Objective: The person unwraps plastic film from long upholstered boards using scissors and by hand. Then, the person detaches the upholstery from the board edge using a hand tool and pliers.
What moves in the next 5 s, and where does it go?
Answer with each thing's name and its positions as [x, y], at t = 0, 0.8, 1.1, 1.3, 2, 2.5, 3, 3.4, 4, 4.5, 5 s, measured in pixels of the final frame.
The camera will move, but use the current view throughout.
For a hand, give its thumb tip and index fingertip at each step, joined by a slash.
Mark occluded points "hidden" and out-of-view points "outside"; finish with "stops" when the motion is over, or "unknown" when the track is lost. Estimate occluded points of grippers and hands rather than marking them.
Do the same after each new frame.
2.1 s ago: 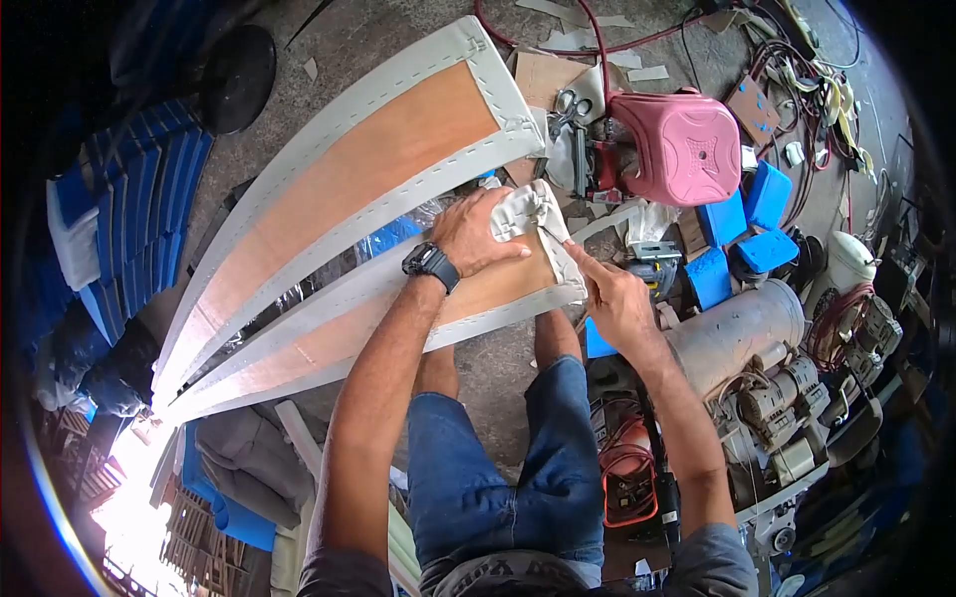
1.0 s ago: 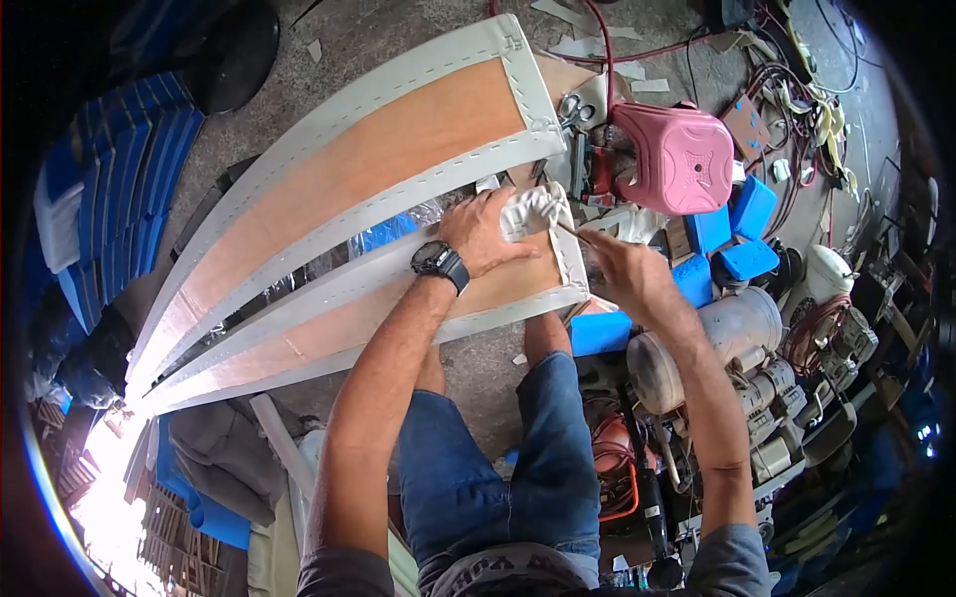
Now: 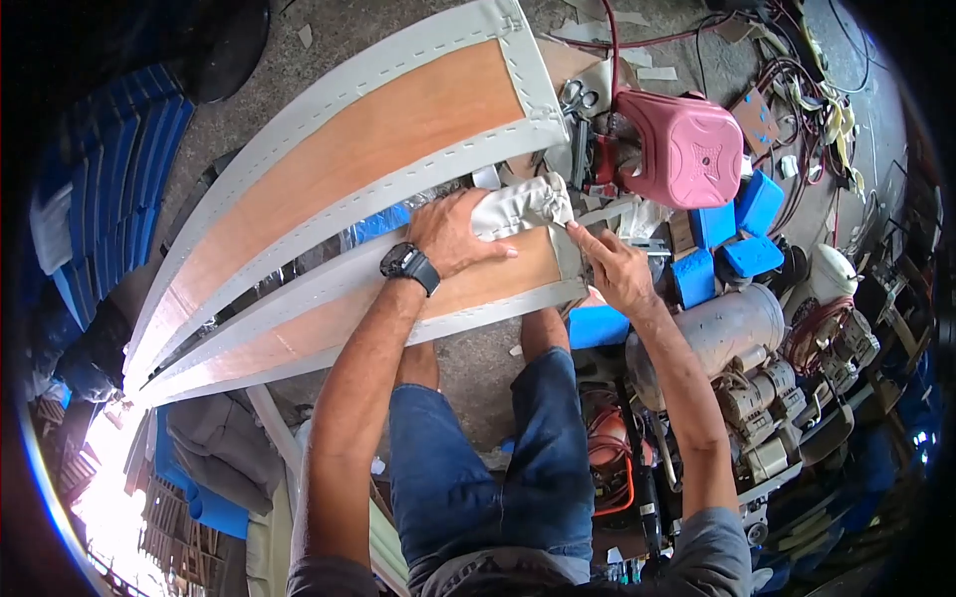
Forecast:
long plywood board with white upholstery: [367, 309] [378, 317] [402, 314] [385, 316] [385, 310] [370, 313] [448, 300] [380, 327] [389, 325] [369, 329] [389, 325]
screwdriver with yellow and black handle: [578, 233] [596, 291] [606, 305] [602, 292] [596, 280] [568, 356] [543, 366] stops
left hand: [514, 252]/[487, 197] [530, 263]/[518, 200] [554, 224]/[551, 200] [545, 211]/[539, 193] [539, 222]/[536, 208] [537, 211]/[535, 206] [559, 201]/[554, 189] [569, 213]/[564, 202] [556, 227]/[554, 219] [541, 216]/[533, 215] [565, 222]/[556, 216]
right hand: [591, 255]/[574, 225] [596, 323]/[598, 285] [608, 333]/[614, 303] [604, 318]/[607, 287] [591, 305]/[599, 274] [565, 373]/[568, 358] [544, 379]/[548, 363] stops

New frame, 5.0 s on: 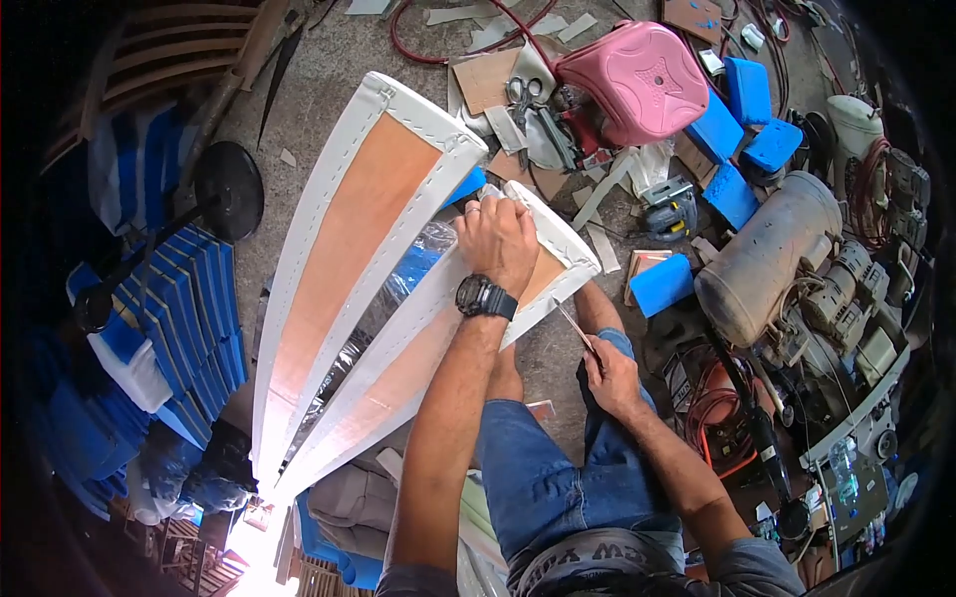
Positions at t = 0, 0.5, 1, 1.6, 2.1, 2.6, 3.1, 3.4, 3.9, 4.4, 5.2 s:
long plywood board with white upholstery: [418, 355] [418, 354] [417, 357] [416, 360] [402, 370] [397, 381] [450, 347] [456, 345] [413, 363] [410, 359] [448, 319]
screwdriver with yellow and black handle: [589, 345] [589, 345] [590, 346] [595, 343] [586, 368] [601, 325] [569, 289] [555, 296] [548, 288] [574, 314] [595, 327]
left hand: [525, 214]/[515, 213] [511, 238]/[500, 232] [509, 225]/[502, 220] [498, 236]/[490, 228] [478, 257]/[459, 246] [510, 264]/[489, 241] [475, 249]/[469, 241] [479, 250]/[473, 242] [479, 250]/[476, 247] [479, 254]/[472, 244] [497, 266]/[491, 276]
right hand: [588, 357]/[589, 339] [588, 355]/[590, 339] [588, 355]/[590, 339] [594, 352]/[595, 336] [590, 378]/[589, 369] [611, 343]/[606, 320] [587, 312]/[573, 286] [571, 324]/[558, 295] [562, 318]/[549, 286] [576, 337]/[574, 319] [598, 330]/[588, 326]

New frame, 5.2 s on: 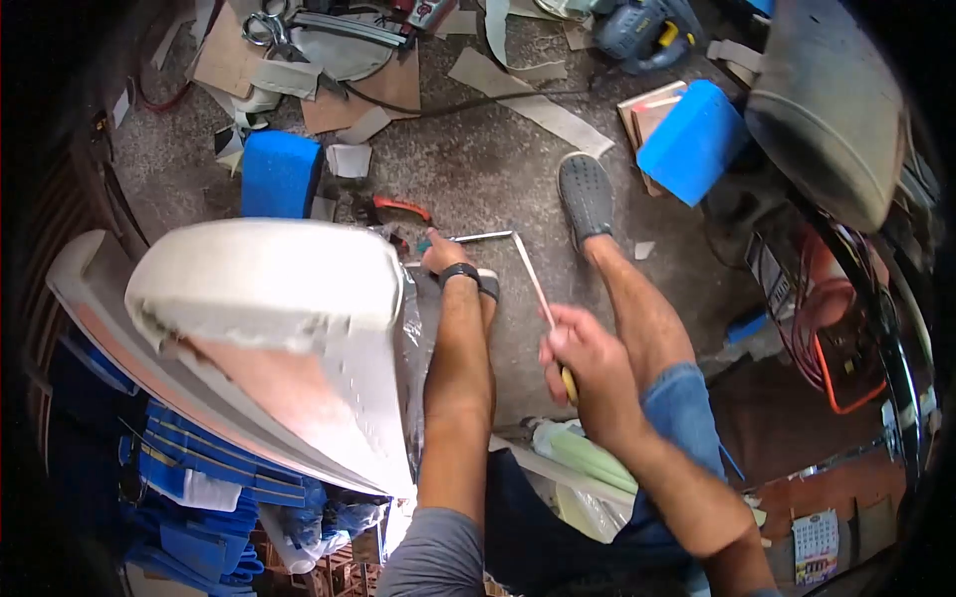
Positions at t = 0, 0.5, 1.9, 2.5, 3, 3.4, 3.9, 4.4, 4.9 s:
long plywood board with white upholstery: [306, 385] [306, 385] [306, 385] [318, 435] [314, 437] [314, 435] [316, 429] stops
screwdriver with yellow and black handle: [551, 322] [605, 269] [544, 512] [475, 395] [452, 391] [430, 435] [395, 472] [477, 309] [495, 254]
pliers with orange and black handles: [394, 218] [409, 204] [313, 425] [311, 446] stops
left hand: [428, 230]/[433, 245] [422, 202]/[423, 209] [316, 451]/[309, 438] [163, 334]/[171, 300] [161, 322]/[196, 282] [161, 318]/[210, 285] [156, 271]/[214, 237] [144, 277]/[206, 256] [153, 271]/[209, 240]
right hand: [556, 332]/[541, 319] [594, 306]/[588, 264] [583, 545]/[567, 510] [649, 472]/[526, 419] [672, 476]/[514, 422] [591, 514]/[458, 462] [532, 561]/[422, 502] [534, 346]/[479, 306] [493, 268]/[506, 258]

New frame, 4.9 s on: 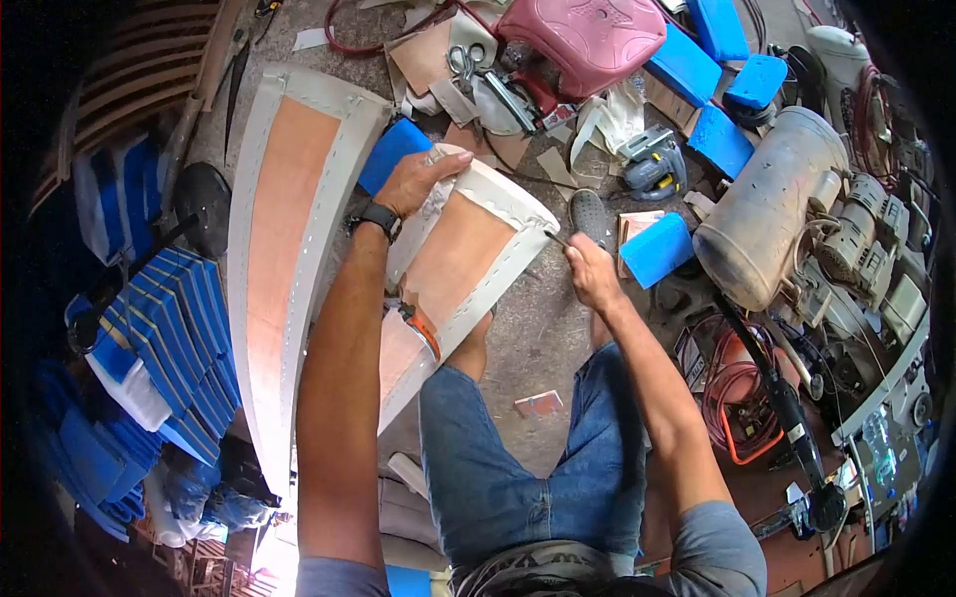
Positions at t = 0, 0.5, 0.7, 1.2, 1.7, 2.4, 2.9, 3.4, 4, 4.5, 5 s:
screwdriver with yellow and black handle: [571, 249] [580, 266] [578, 262] [569, 258] [575, 264] [558, 279] [552, 267] [543, 255] [550, 268] [554, 257] [555, 267]
right hand: [571, 253]/[571, 255] [594, 298]/[586, 265] [602, 307]/[586, 265] [579, 285]/[568, 255] [583, 278]/[577, 262] [572, 311]/[568, 276] [566, 308]/[557, 268] [564, 301]/[555, 265] [558, 270]/[552, 282] [553, 260]/[558, 266] [580, 304]/[560, 269]

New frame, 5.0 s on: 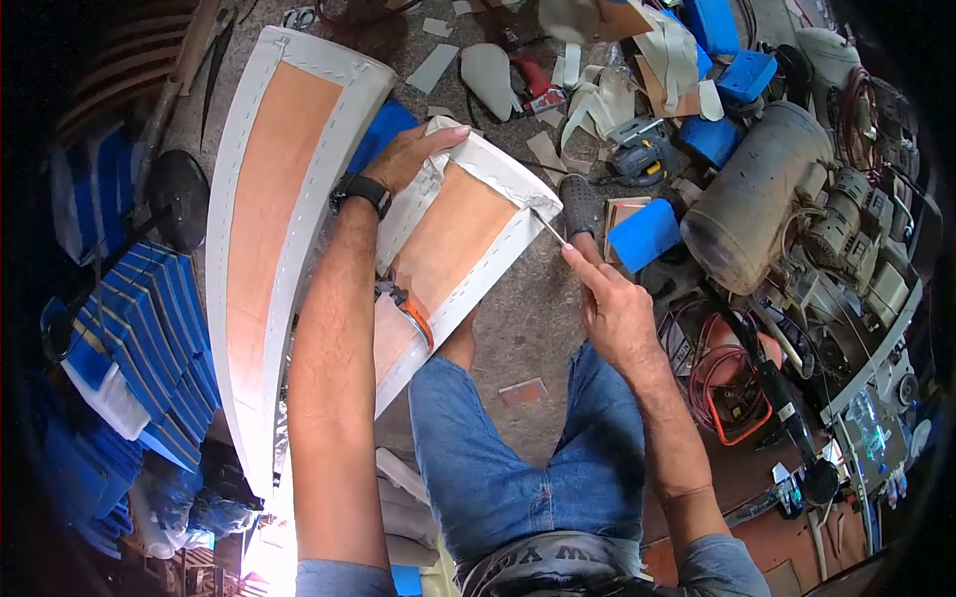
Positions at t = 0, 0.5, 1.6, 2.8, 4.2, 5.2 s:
long plywood board with white upholstery: [409, 287] [406, 289] [340, 368] [339, 362] [384, 320] [398, 304]
screwdriver with yellow and black handle: [566, 246] [557, 241] [412, 362] [355, 276] [371, 170] [375, 148]
pliers with orange and black handles: [405, 303] [405, 303] [405, 303] [452, 228] [504, 233] [557, 264]
left hand: [462, 131]/[463, 141] [455, 131]/[464, 149] [421, 338]/[439, 317] [369, 264]/[353, 253] [402, 152]/[396, 156] [405, 145]/[400, 153]
right hand: [591, 285]/[572, 249] [570, 265]/[558, 239] [458, 379]/[455, 364] [464, 268]/[446, 263] [507, 273]/[500, 271] [569, 301]/[555, 299]

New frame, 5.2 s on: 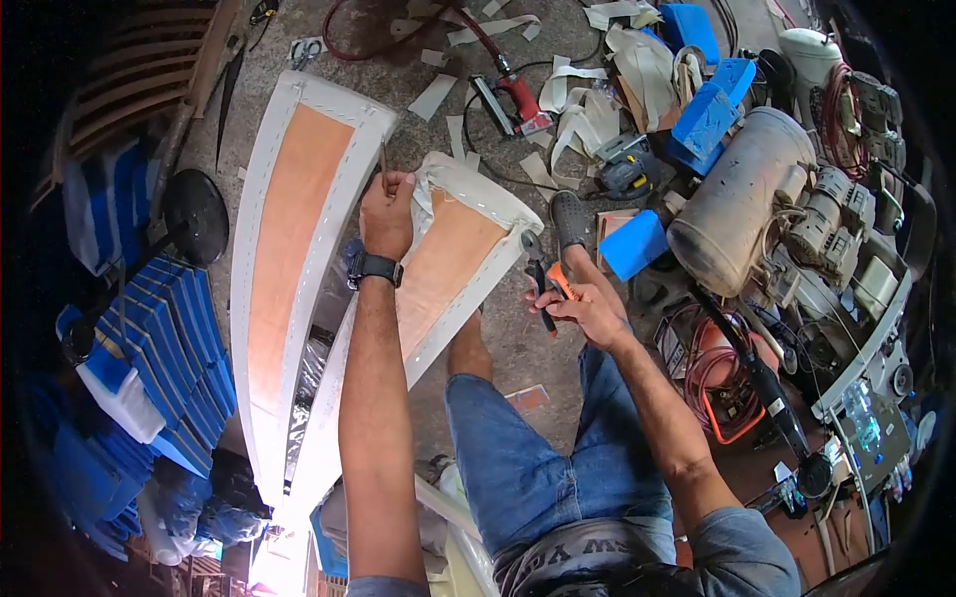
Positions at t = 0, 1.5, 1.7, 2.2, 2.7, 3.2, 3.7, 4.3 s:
screwdriver with yellow and black handle: [384, 179] [387, 177] [388, 178] [387, 184] [387, 181] [388, 184] [369, 184] [384, 386]
pliers with orange and black handles: [544, 275] [555, 321] [552, 278] [547, 262] [552, 256] [537, 267] [549, 270] [375, 345]
left hand: [409, 177]/[405, 182] [407, 176]/[400, 182] [411, 174]/[405, 181] [410, 176]/[404, 181] [411, 175]/[406, 181] [410, 175]/[405, 182] [381, 186]/[388, 191] [357, 382]/[379, 357]
right hand: [551, 306]/[540, 305] [541, 334]/[543, 331] [552, 307]/[535, 311] [540, 290]/[541, 290] [545, 283]/[547, 292] [539, 294]/[533, 298] [554, 306]/[557, 290] [413, 348]/[406, 335]

